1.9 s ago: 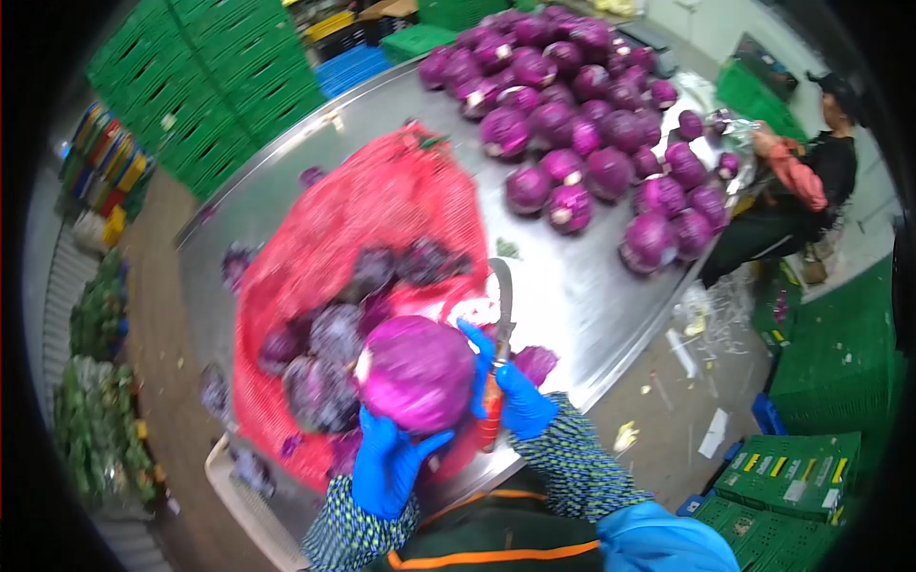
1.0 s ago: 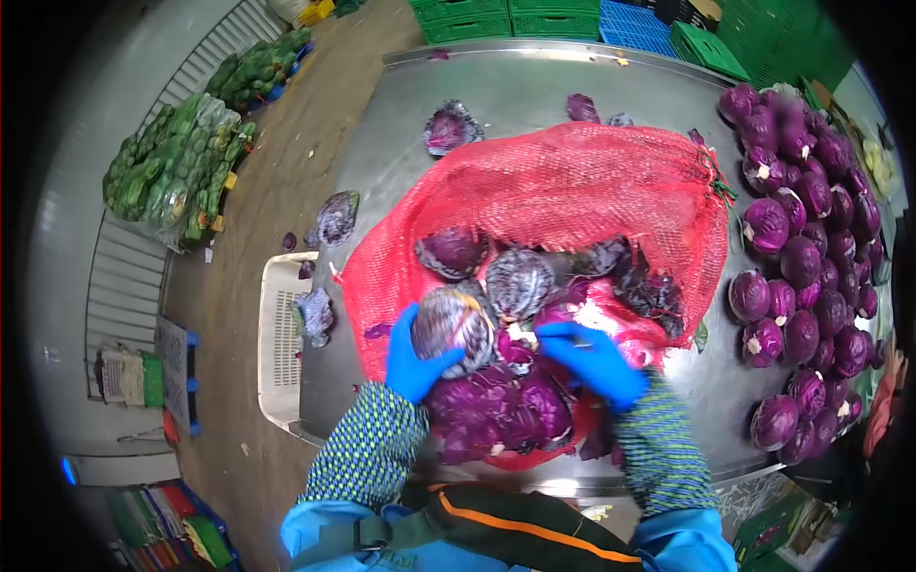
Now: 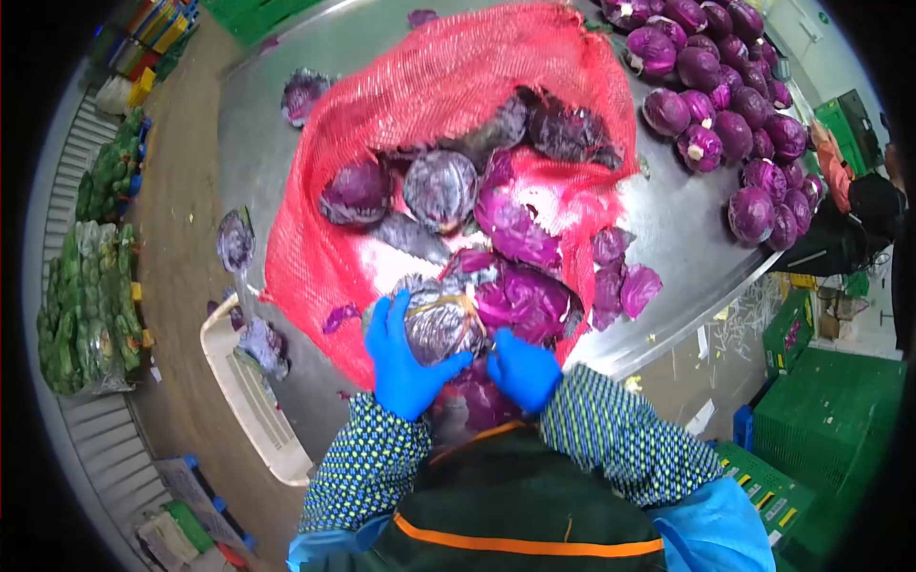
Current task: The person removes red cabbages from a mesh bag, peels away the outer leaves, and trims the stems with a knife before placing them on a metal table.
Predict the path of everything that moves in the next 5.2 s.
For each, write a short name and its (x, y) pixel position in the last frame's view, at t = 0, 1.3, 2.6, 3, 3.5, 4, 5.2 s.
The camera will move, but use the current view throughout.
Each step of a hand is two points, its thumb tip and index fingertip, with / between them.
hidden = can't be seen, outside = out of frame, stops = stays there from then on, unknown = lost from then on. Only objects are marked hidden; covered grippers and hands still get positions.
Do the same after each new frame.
curved knife with red handle: hidden (455, 347) (460, 318) (402, 302) (439, 248) (462, 345) (425, 364)
red cabbage: (439, 327) (426, 378) (440, 325) (447, 326) (450, 318) (449, 355) (424, 358)
left hand: (463, 360)/(401, 296) (398, 380)/(364, 358) (446, 371)/(364, 331) (443, 351)/(368, 305) (449, 374)/(383, 317) (402, 345)/(390, 323) (360, 327)/(370, 326)
right hand: (490, 359)/(500, 342) (461, 374)/(460, 340) (462, 354)/(451, 317) (412, 310)/(393, 288) (430, 266)/(438, 256) (445, 365)/(454, 316) (415, 402)/(412, 349)

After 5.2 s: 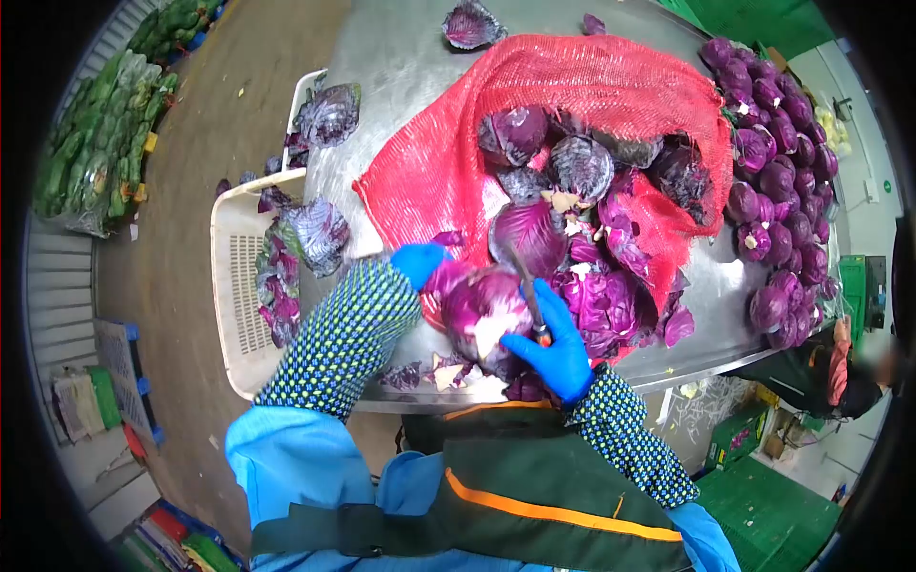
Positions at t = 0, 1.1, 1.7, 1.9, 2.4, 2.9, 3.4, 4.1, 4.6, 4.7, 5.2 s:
curved knife with red handle: (534, 312) (585, 329) (562, 293) (561, 279) (614, 262) (576, 328) (515, 308) (554, 293) (558, 301) (553, 293) (570, 274)
red cabbage: (487, 313) (507, 315) (531, 310) (534, 310) (509, 332) (496, 346) (497, 338) (494, 336) (523, 305) (524, 303) (526, 312)
magenta cabbage leaf: (442, 283) (413, 290) stops
left hand: (448, 257)/(452, 260) (502, 369)/(471, 300) (542, 336)/(500, 266) (543, 339)/(503, 269) (509, 370)/(478, 302) (476, 278)/(469, 272) (514, 378)/(467, 315) (503, 368)/(438, 320) (550, 331)/(496, 265) (551, 329)/(498, 262) (544, 359)/(496, 292)
right hand: (507, 346)/(524, 293) (563, 338)/(572, 307) (583, 328)/(575, 295) (572, 304)/(563, 273) (589, 262)/(589, 257) (553, 348)/(557, 336) (518, 330)/(514, 303) (540, 315)/(546, 318) (580, 335)/(572, 299) (577, 331)/(567, 298) (561, 279)/(575, 247)

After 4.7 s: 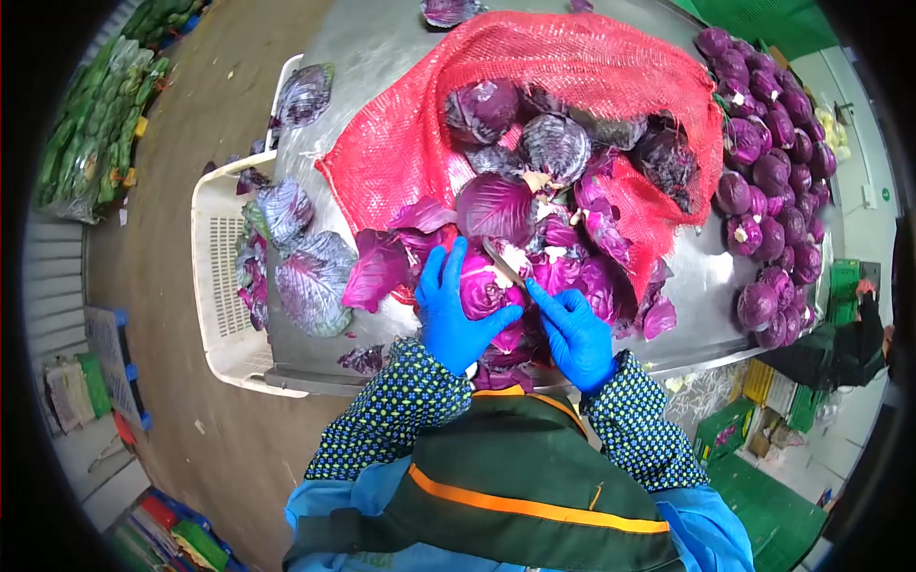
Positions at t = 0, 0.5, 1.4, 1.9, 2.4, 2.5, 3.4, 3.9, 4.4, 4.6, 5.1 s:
curved knife with red handle: (515, 277) (538, 257) (518, 309) (497, 270) (506, 275) (493, 287) (505, 269) (602, 305) (650, 226) (627, 344) (642, 303)
red cabbage: (484, 287) (487, 297) (459, 310) (462, 324) (457, 336) (451, 328) (458, 344) (428, 289) (425, 303) (431, 280) (445, 317)
left hand: (513, 315)/(457, 243) (507, 347)/(454, 275) (466, 316)/(420, 255) (489, 363)/(444, 294) (473, 375)/(430, 312) (473, 364)/(423, 303) (472, 374)/(419, 304) (407, 342)/(384, 253) (338, 323)/(402, 267) (347, 288)/(437, 232) (385, 288)/(438, 249)
right hand: (542, 319)/(530, 283) (527, 263)/(545, 230) (508, 328)/(518, 302) (478, 304)/(479, 276) (484, 299)/(488, 289) (476, 313)/(483, 296) (482, 291)/(498, 284) (537, 342)/(596, 232) (620, 221)/(618, 205) (562, 371)/(638, 188) (640, 263)/(643, 210)

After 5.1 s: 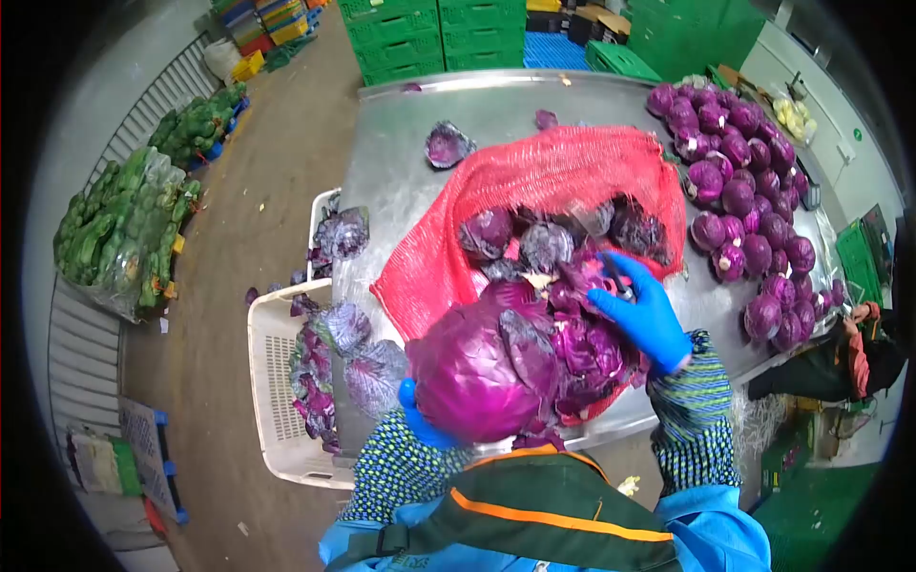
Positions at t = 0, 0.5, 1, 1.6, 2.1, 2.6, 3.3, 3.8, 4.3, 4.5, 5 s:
curved knife with red handle: (593, 323) (602, 307) (550, 340) (586, 342) (565, 306) (565, 314) (682, 416) (728, 348) (797, 273) (758, 212) (621, 268)
red cabbage: (479, 372) (477, 369) (471, 373) (474, 377) (452, 381) (483, 346) (588, 413) (714, 332) (798, 228) hidden hidden
red cabbage: (545, 247) (545, 247) (545, 247) (545, 247) (545, 247) (545, 247) (545, 247) (545, 247) (545, 247) (545, 247) (549, 295)
left hand: (439, 353)/(470, 331) (439, 360)/(460, 325) (438, 324)/(473, 316) (443, 334)/(473, 327) (452, 323)/(496, 321) (480, 320)/(496, 302) (551, 353)/(566, 350) (722, 300)/(703, 306) (635, 289)/(629, 283) (562, 259)/(541, 252) (556, 325)/(514, 266)
right hand: (590, 302)/(591, 271) (576, 328)/(582, 332) (547, 374)/(547, 331) (555, 396)/(551, 363) (544, 364)/(530, 308) (541, 358)/(547, 291) (665, 427)/(661, 394) (726, 342)/(708, 324) (796, 261)/(798, 244) (749, 205)/(736, 197) (604, 281)/(589, 263)

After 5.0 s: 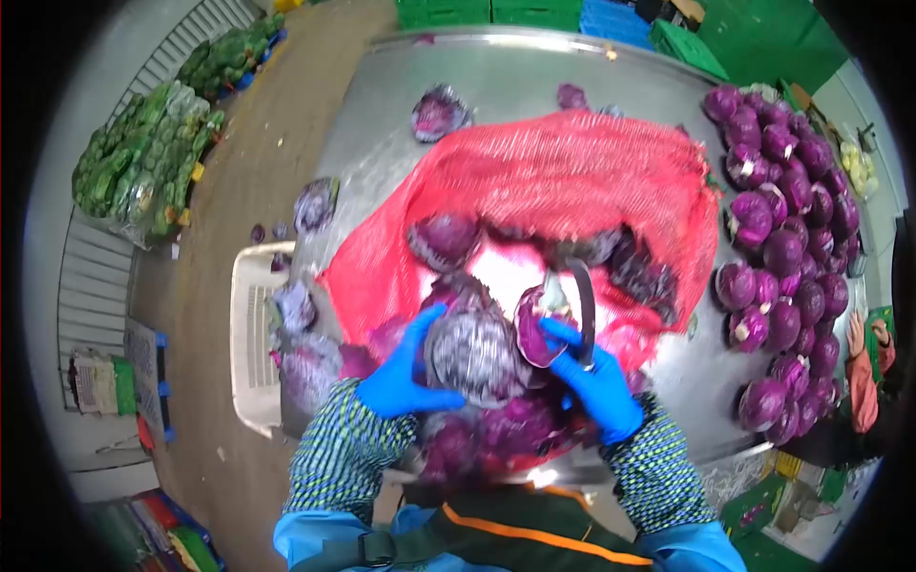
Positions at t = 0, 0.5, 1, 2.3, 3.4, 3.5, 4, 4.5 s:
curved knife with red handle: (584, 343) (551, 407) (465, 423) (532, 395) (480, 411) (502, 395) (532, 431) (515, 448)
red cabbage: (474, 356) (462, 423) (446, 392) (468, 433) (453, 435) (455, 438) (421, 440) (422, 421)
left hand: (462, 402)/(444, 306) (475, 452)/(487, 408) (454, 415)/(438, 356) (483, 458)/(477, 406) (455, 457)/(463, 406) (456, 457)/(463, 406) (416, 480)/(385, 402) (417, 460)/(381, 374)
right hand: (549, 359)/(546, 320) (534, 425)/(554, 393) (459, 439)/(477, 416) (529, 421)/(540, 394) (483, 442)/(491, 416) (500, 417)/(506, 395) (507, 427)/(517, 406) (486, 454)/(500, 427)

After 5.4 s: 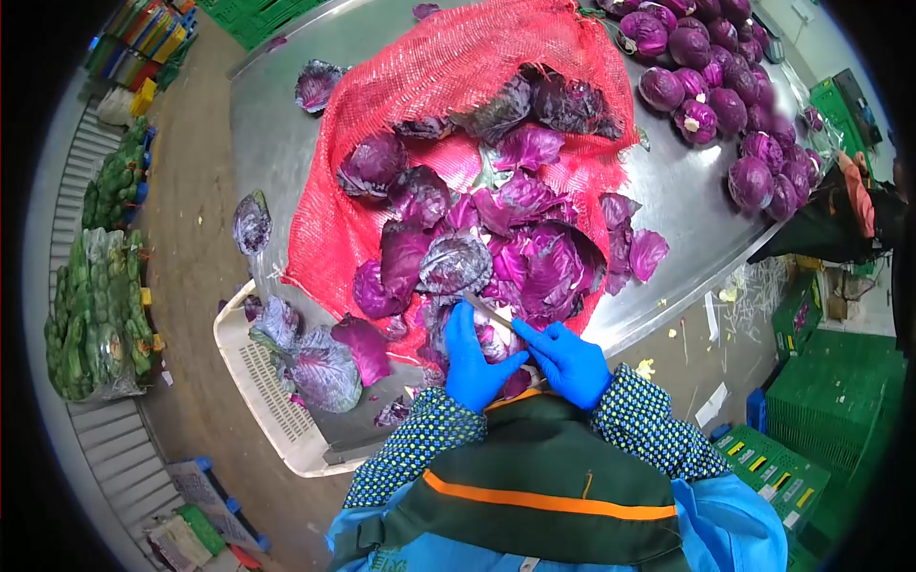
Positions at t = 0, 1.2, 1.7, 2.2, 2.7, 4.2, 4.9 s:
curved knife with red handle: (504, 323) (553, 305) (583, 269) (585, 266) (772, 152) hidden (556, 286)
red cabbage: (490, 340) (494, 343) (450, 354) (520, 294) (774, 125) hidden hidden
red cabbage: (372, 166) (372, 166) (372, 166) (372, 166) (379, 176) (454, 294) (492, 305)
left hand: (520, 358)/(465, 299) (475, 370)/(482, 320) (479, 423)/(397, 316) (537, 347)/(503, 269) (376, 185)/(385, 155) (477, 325)/(415, 266) (498, 314)/(449, 267)
right hand: (535, 356)/(519, 320) (534, 381)/(504, 285) (572, 264)/(556, 268) (584, 294)/(534, 257) (793, 134)/(774, 127) (529, 311)/(537, 302) (549, 313)/(552, 284)

